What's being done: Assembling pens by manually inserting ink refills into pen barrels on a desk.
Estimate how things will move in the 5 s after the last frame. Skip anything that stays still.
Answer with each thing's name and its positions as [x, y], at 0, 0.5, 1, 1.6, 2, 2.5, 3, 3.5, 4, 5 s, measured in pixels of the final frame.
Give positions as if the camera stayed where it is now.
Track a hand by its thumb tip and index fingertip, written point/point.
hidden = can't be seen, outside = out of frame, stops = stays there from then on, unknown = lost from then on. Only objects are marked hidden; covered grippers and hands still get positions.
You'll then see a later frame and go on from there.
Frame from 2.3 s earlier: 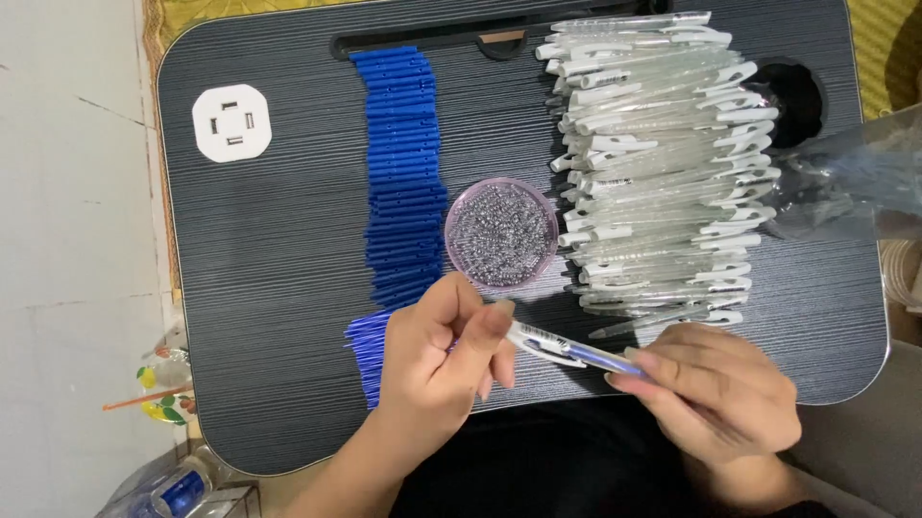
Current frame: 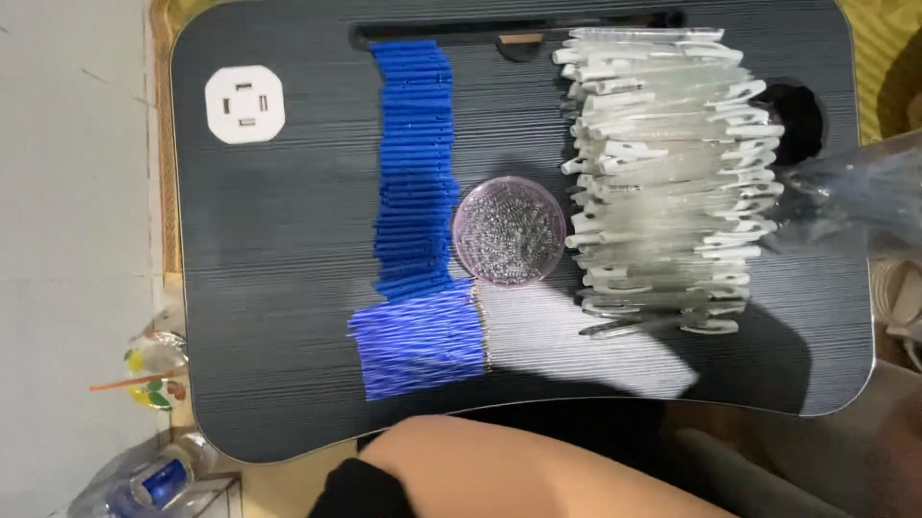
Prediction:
clear pen barrel with white clip: [660, 327] hidden hidden [650, 321] [657, 330] [723, 324] [635, 318] [681, 311] [625, 287] [643, 312]
blue ink refill: hidden hidden hidden hidden hidden hidden hidden hidden [421, 296] [658, 303]
small metal spring: hidden hidden hidden hidden hidden [552, 305] [528, 327] hidden hidden hidden

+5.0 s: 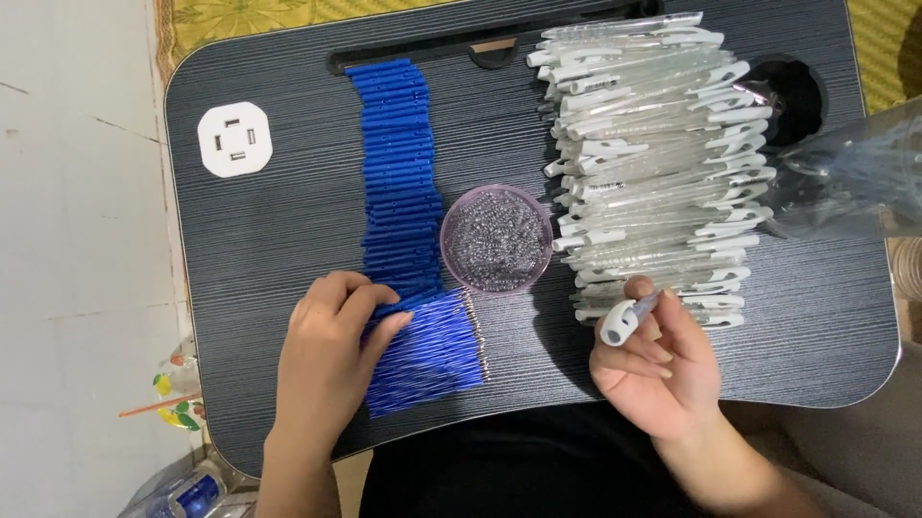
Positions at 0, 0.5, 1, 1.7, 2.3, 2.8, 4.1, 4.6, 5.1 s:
clear pen barrel with white clip: [634, 312] [591, 315] [576, 322] [578, 324] [582, 327] [551, 355] [598, 395] hidden hidden
blue ink refill: [644, 304] [605, 313] [590, 322] [593, 324] [594, 327] [561, 353] [609, 395] hidden hidden
blue plastic pen plunger: [403, 304] [405, 307] [441, 327] [447, 339] [455, 344] [451, 365] [486, 400] hidden hidden
left hand: [405, 317]/[389, 299] [404, 316]/[391, 306] [422, 339]/[411, 335] [427, 349]/[427, 345] [439, 352]/[432, 347] [455, 378]/[449, 378] [488, 404]/[482, 399] [479, 395]/[486, 377] [473, 383]/[486, 377]
right hand: [662, 296]/[649, 295] [636, 312]/[616, 304] [614, 326]/[596, 312] [620, 327]/[601, 319] [627, 328]/[608, 319] [585, 346]/[571, 359] [650, 384]/[620, 416] unknown

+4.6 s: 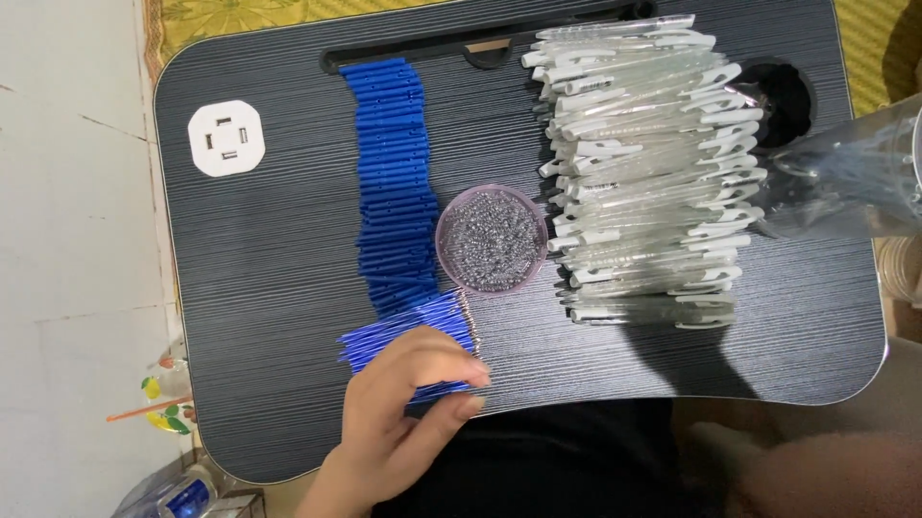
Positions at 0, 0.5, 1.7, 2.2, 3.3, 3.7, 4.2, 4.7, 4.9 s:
clear pen barrel with white clip: [651, 314] [651, 314] [658, 317] [619, 318] [614, 318] [572, 336] [656, 347] stops
blue ink refill: hidden hidden hidden hidden [418, 341] [471, 356] hidden hidden hidden
small metal spring: hidden hidden [536, 289] [539, 320] hidden hidden hidden hidden hidden
pile of blue ink refills: [409, 328] [409, 328] [409, 328] [409, 328] [409, 328] [409, 328] [424, 347] [417, 333] [420, 337]
left hand: [477, 395]/[484, 378] [471, 384]/[484, 378] [515, 291]/[513, 295] [538, 340]/[531, 311] [400, 345]/[382, 348] [447, 366]/[429, 359] [487, 411]/[431, 322] [459, 375]/[402, 279] [463, 399]/[411, 288]

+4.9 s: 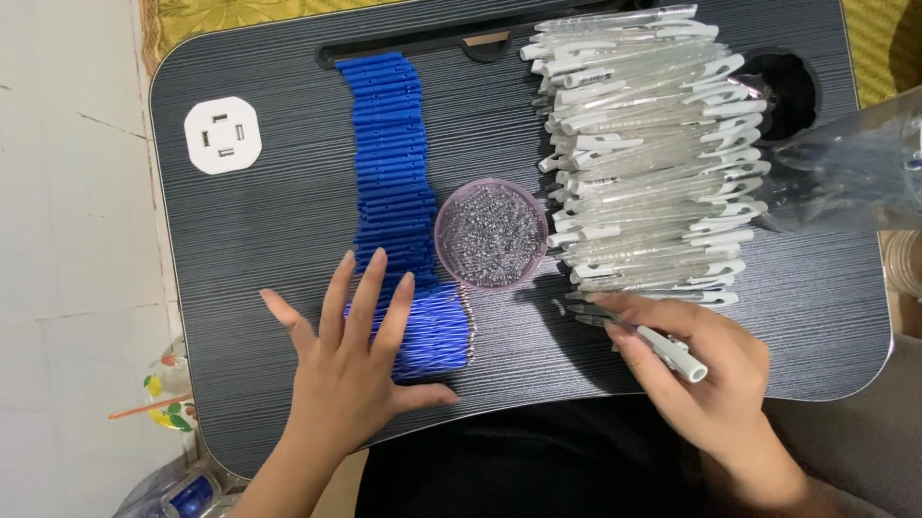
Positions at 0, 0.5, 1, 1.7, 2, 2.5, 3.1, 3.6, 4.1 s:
clear pen barrel with white clip: [653, 341] [649, 345] [640, 348] [594, 350] [581, 344] [577, 345] [565, 364] [562, 399] [559, 380]
blue ink refill: hidden hidden hidden [595, 350] [577, 344] [571, 345] [562, 364] [563, 399] [555, 381]
blue plastic pen plunger: hidden hidden [401, 294] [428, 312] [483, 349] [484, 354] [490, 373] [500, 424] [480, 384]
left hand: [462, 395]/[408, 283] [395, 274]/[384, 284] [400, 282]/[388, 282] [423, 313]/[420, 316] [460, 355]/[459, 347] [454, 359]/[461, 358] [471, 377]/[476, 378] [494, 431]/[486, 425] [487, 389]/[474, 382]
right hand: [613, 333]/[619, 325] [615, 338]/[620, 330] [609, 338]/[614, 332] [595, 357]/[588, 330] [580, 347]/[572, 317] [576, 343]/[566, 318] [571, 369]/[554, 333] [569, 405]/[544, 371] [570, 372]/[557, 355]

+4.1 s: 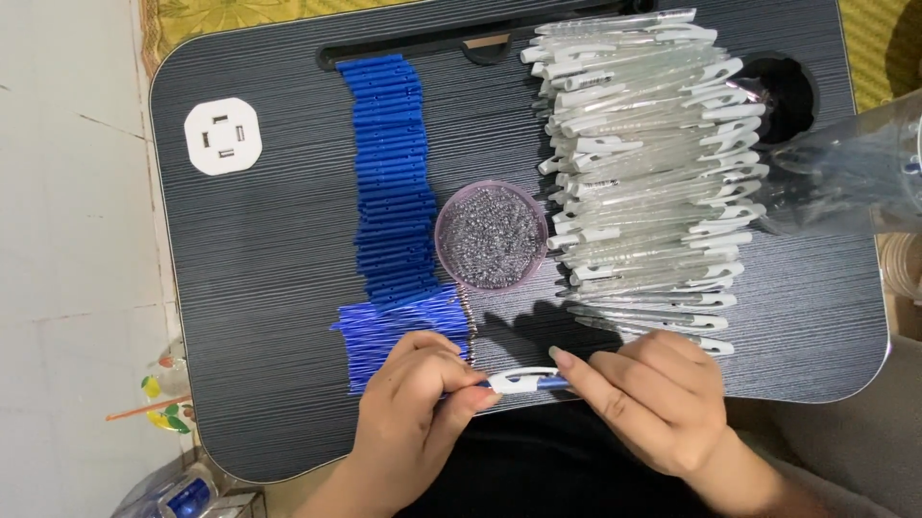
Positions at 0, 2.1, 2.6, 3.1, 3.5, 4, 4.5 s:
clear pen barrel with white clip: [655, 332] [655, 332] [655, 332] [655, 332] [641, 327] [634, 353] [681, 374]
left hand: [490, 389]/[476, 381] [502, 412]/[493, 416] [501, 413]/[490, 418] [467, 396]/[447, 402] [423, 407]/[448, 394] [411, 410]/[438, 387] [502, 279]/[487, 281]
right hand: [573, 372]/[560, 355] [887, 195]/[818, 202] unknown

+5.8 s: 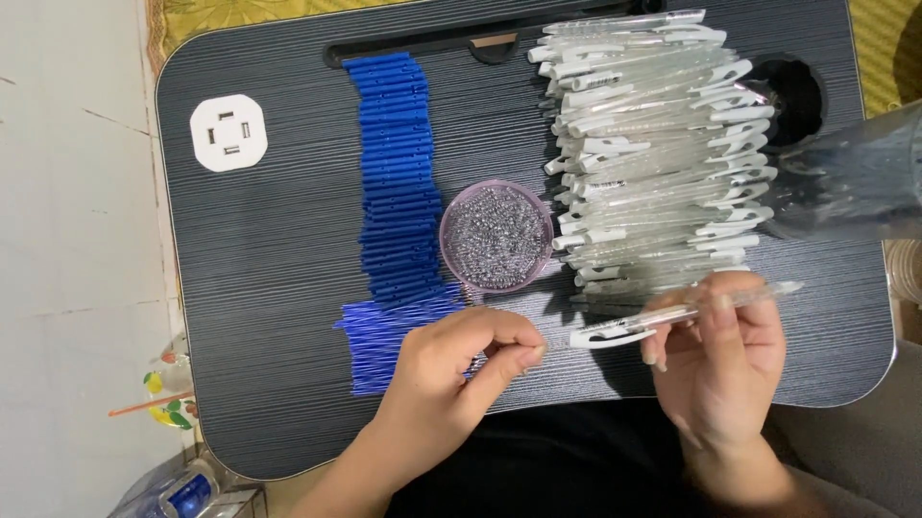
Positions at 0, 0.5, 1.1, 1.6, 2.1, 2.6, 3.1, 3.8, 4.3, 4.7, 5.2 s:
clear pen barrel with white clip: [684, 312] [680, 318] [654, 336] [672, 353] [687, 340] [653, 327] [616, 334] [680, 324] [677, 328] [618, 331] [590, 354]
blue ink refill: hidden hidden hidden hidden hidden [429, 340] [448, 344] [617, 368] [685, 320] [629, 331] [599, 353]
blue plastic pen plunger: hidden hidden hidden hidden hidden hidden hidden hidden [410, 303] [460, 335] [475, 360]
small metal spring: [555, 345] [544, 350] [538, 365] hidden hidden hidden hidden hidden hidden hidden hidden
left hand: [533, 351]/[540, 355] [527, 352]/[533, 358] [532, 362]/[534, 354] [463, 382]/[452, 367] [408, 336]/[399, 328] [421, 346]/[403, 334] [425, 341]/[411, 350] [413, 355]/[390, 308] [410, 313]/[396, 301] [436, 347]/[428, 342] [462, 368]/[457, 358]
right hand: [713, 298]/[706, 313] [702, 309]/[695, 312] [679, 329]/[670, 330] [690, 321]/[670, 325] [707, 313]/[685, 315] [675, 319]/[664, 319] [630, 337]/[626, 330] [698, 312]/[686, 315] [703, 314]/[691, 315] [640, 333]/[638, 325] [604, 359]/[608, 348]

